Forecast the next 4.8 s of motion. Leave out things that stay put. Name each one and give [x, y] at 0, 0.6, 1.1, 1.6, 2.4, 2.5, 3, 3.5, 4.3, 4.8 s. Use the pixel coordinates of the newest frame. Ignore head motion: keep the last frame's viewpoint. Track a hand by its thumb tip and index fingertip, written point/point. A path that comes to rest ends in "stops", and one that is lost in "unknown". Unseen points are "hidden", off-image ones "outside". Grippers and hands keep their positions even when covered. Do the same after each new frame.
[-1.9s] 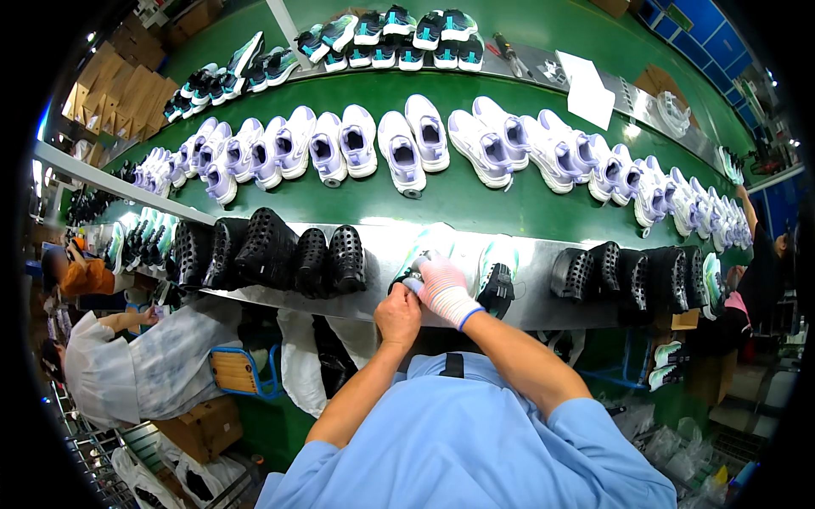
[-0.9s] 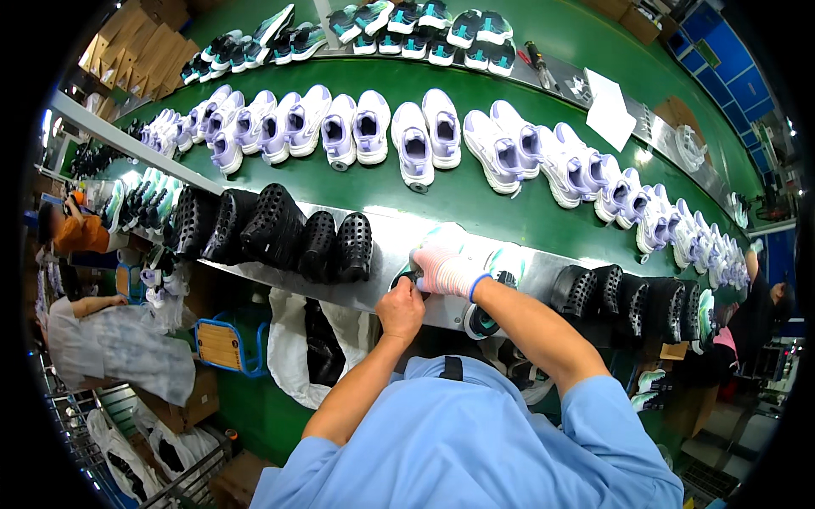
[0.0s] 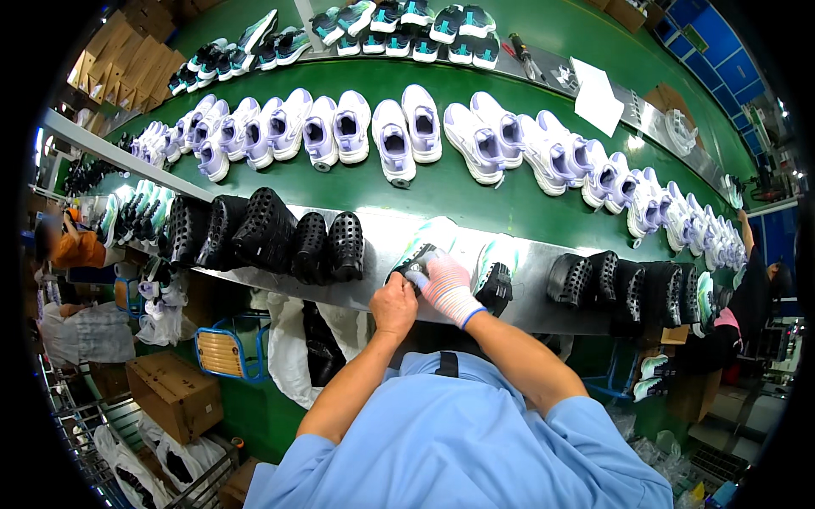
left hand: [407, 281]/[403, 287] [406, 284]/[402, 288] [406, 284]/[401, 288] [403, 283]/[398, 286] [417, 276]/[400, 255] [421, 279]/[401, 256] [418, 281]/[399, 261] [410, 282]/[399, 258] [468, 306]/[463, 293] [454, 294]/[448, 286]
right hand: [411, 276]/[419, 264] [411, 278]/[415, 264] [413, 279]/[409, 258] [411, 278]/[417, 263] [402, 289]/[420, 295] [404, 292]/[420, 297] [411, 303]/[422, 311] [408, 274]/[408, 260] [482, 307]/[498, 302] [486, 295]/[471, 273]

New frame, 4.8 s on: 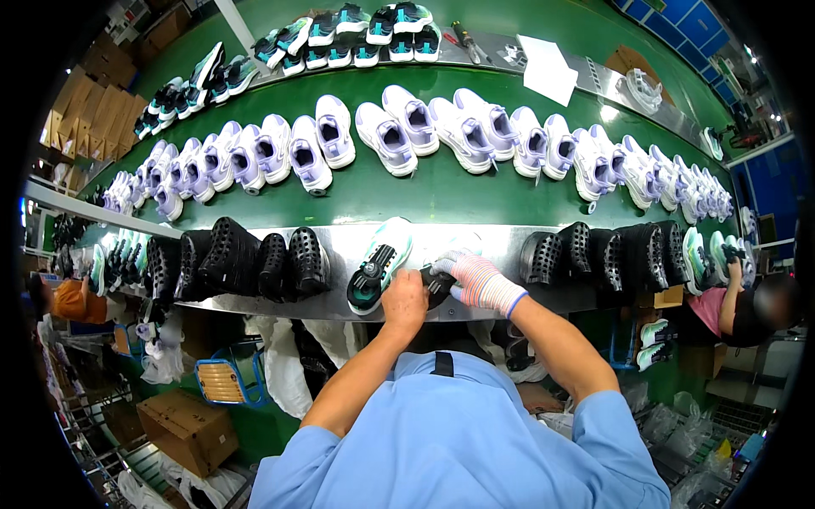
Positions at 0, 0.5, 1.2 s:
left hand: [424, 291]/[416, 285] [432, 290]/[421, 274] [432, 283]/[430, 252]
right hand: [454, 288]/[435, 268] [463, 281]/[449, 250] [448, 287]/[458, 287]

